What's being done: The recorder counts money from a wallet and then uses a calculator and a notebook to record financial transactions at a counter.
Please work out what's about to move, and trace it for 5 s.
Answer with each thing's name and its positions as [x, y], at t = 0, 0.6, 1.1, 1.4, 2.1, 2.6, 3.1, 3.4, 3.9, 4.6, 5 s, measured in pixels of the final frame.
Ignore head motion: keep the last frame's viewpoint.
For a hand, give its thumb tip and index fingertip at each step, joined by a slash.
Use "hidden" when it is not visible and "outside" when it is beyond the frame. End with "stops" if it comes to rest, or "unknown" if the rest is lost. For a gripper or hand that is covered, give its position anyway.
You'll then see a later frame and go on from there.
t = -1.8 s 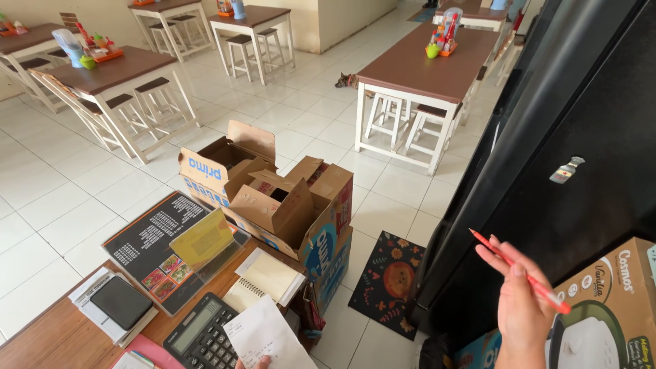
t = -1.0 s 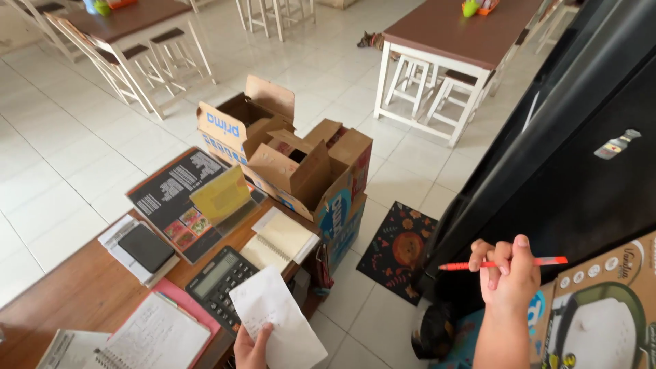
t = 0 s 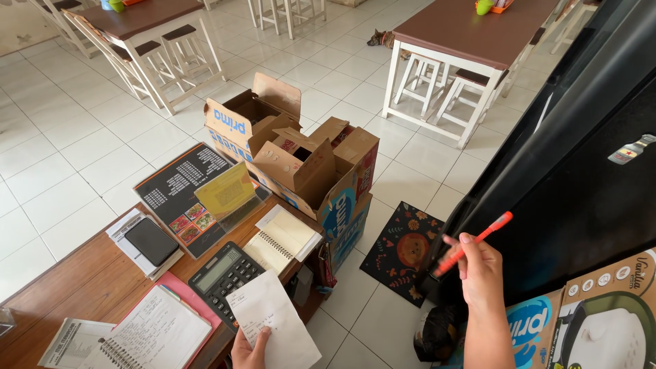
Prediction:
red pen: [472, 245] [478, 244] [478, 267] [474, 264] [474, 261] [467, 260] [457, 261] [390, 290] [294, 349] [316, 342] [320, 347]
white handwritten paper slip: [273, 324] [277, 319] [276, 326] [275, 323] [275, 322] [274, 324] [270, 324] [263, 327] [250, 364] [278, 362] outside
left hand: [266, 327]/[257, 314] [270, 323]/[260, 309] [268, 328]/[259, 314] [268, 326]/[260, 312] [267, 327]/[258, 314] [268, 328]/[260, 315] [263, 322]/[257, 310] [254, 330]/[251, 316] outside/[233, 355] outside/[242, 354] outside/[240, 363]
right hand: [464, 236]/[452, 253] [474, 233]/[467, 262] [479, 246]/[475, 209] [464, 248]/[495, 198] [464, 240]/[476, 221] [467, 233]/[463, 234] [476, 243]/[433, 245] [362, 281]/[352, 274] [274, 361]/[281, 363] [297, 354]/[303, 357] [302, 361]/[308, 362]

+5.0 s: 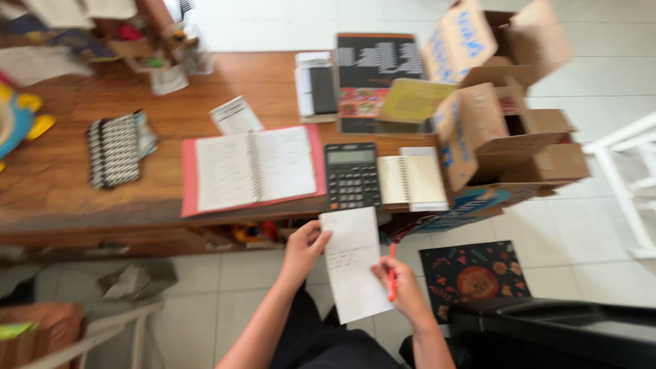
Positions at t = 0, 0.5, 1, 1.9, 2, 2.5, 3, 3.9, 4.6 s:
red pen: [393, 272] [443, 288] [491, 299] [457, 283] [466, 283] [462, 279] [403, 254] [437, 228] [447, 182]
white handwritten paper slip: [356, 264] [404, 264] [441, 265] [427, 261] [438, 261] [431, 256] [372, 241] [307, 182] [370, 160]
left hand: [329, 233]/[331, 229] [376, 228]/[376, 231] [425, 238]/[425, 243] [410, 234]/[411, 237] [413, 235]/[416, 235] [407, 252]/[406, 241] [346, 242]/[349, 237] [293, 178]/[299, 170] [362, 156]/[362, 152]
right hand: [372, 268]/[375, 272] [422, 277]/[431, 286] [476, 282]/[469, 287] [448, 263]/[439, 267] [455, 263]/[448, 272] [449, 258]/[440, 253] [388, 239]/[381, 236] [418, 202]/[419, 200] [427, 172]/[428, 170]

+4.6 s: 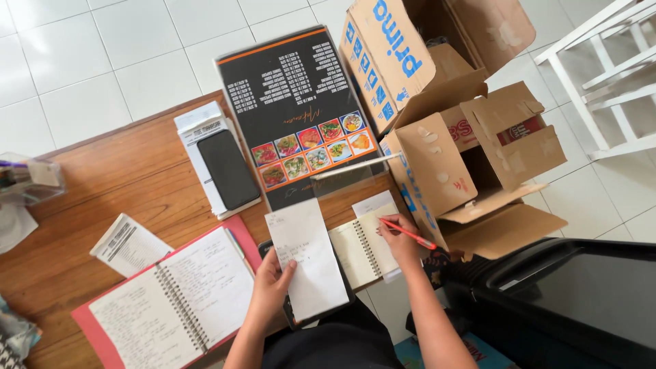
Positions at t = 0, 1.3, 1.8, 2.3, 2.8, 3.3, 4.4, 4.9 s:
white handwritten paper slip: [306, 258] [329, 246] [330, 247] [331, 247] [331, 248] [331, 248] [317, 264] [321, 257]
left hand: [294, 261]/[294, 247] [318, 246]/[321, 235] [319, 247]/[322, 238] [320, 246]/[323, 237] [320, 247]/[323, 239] [320, 248]/[323, 240] [305, 263]/[308, 248] [310, 258]/[313, 243]
right hand: [382, 224]/[383, 220] [379, 213]/[383, 210] [381, 214]/[385, 209] [381, 213]/[385, 209] [382, 212]/[387, 209] [384, 212]/[387, 207] [376, 225]/[377, 220] [373, 216]/[378, 213]

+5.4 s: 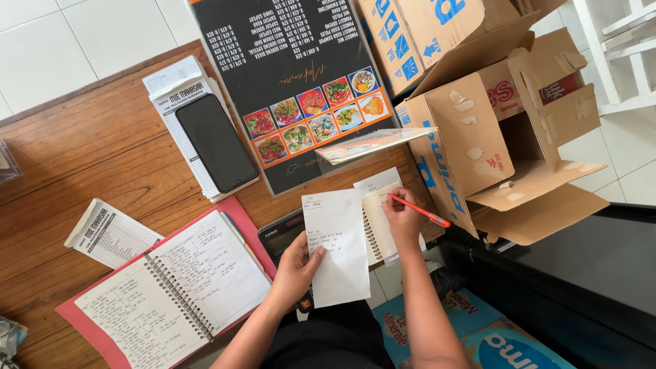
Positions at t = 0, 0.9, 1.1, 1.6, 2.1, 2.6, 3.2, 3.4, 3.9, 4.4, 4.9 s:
red pen: [418, 210] [421, 210] [423, 211] [423, 209] [408, 237] [258, 310] [235, 318] stops
white handwritten paper slip: [336, 247] [334, 248] [335, 248] [330, 246] [272, 260] [150, 310] [163, 316] stops
left hand: [324, 248]/[326, 232] [321, 248]/[324, 233] [322, 249]/[325, 234] [318, 248]/[320, 233] [257, 269]/[254, 253] [134, 319]/[132, 302] [148, 323]/[151, 303] stops
right hand: [386, 199]/[391, 194] [388, 197]/[394, 193] [390, 197]/[394, 193] [390, 196]/[396, 192] [371, 216]/[378, 222] [223, 315]/[225, 309] [202, 311]/[205, 306] stops

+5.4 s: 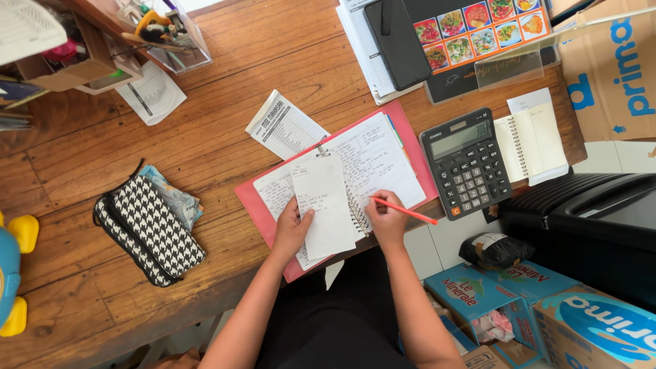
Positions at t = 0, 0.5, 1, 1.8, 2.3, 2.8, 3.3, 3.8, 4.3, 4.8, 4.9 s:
red pen: [404, 210] [402, 209] [402, 210] [408, 208] [407, 206] [407, 207] [407, 208] [415, 207] [419, 196] [416, 202] [421, 201]
right hand: [371, 198]/[374, 194] [370, 198]/[373, 194] [371, 197]/[375, 193] [375, 196]/[379, 192] [374, 195]/[378, 191] [375, 195]/[379, 191] [376, 195]/[380, 192] [379, 194]/[383, 193] [387, 191]/[386, 208] [385, 195]/[388, 208] [388, 197]/[391, 202]

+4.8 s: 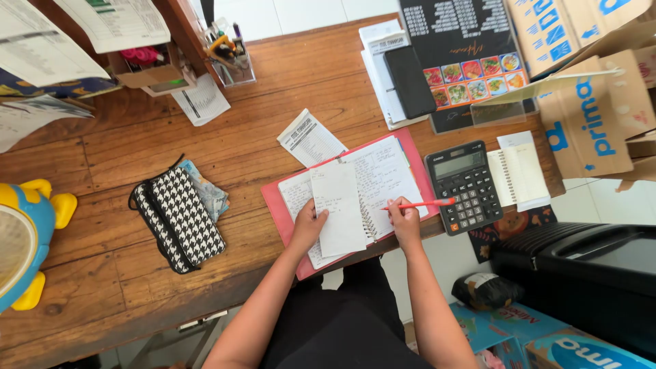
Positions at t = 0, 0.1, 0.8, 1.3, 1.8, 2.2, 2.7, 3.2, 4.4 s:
red pen: [418, 205] [423, 204] [421, 209] [419, 206] [432, 199] [564, 211] [551, 165] [552, 162] [556, 161]
white handwritten paper slip: [338, 209] [339, 205] [381, 203] [384, 203] [386, 201] [417, 196] [481, 174] [502, 161] [501, 168]
left hand: [328, 210]/[328, 198] [330, 211]/[330, 200] [374, 207]/[359, 173] [376, 206]/[365, 176] [376, 203]/[366, 175] [399, 193]/[398, 177] [467, 173]/[467, 172] [489, 165]/[489, 158] [488, 172]/[488, 163]
right hand: [391, 198]/[393, 210] [394, 199]/[396, 204] [395, 197]/[396, 194] [394, 198]/[397, 194] [402, 193]/[403, 192] [527, 185]/[528, 188] [526, 154]/[526, 153] [524, 153]/[527, 150] [527, 151]/[531, 149]

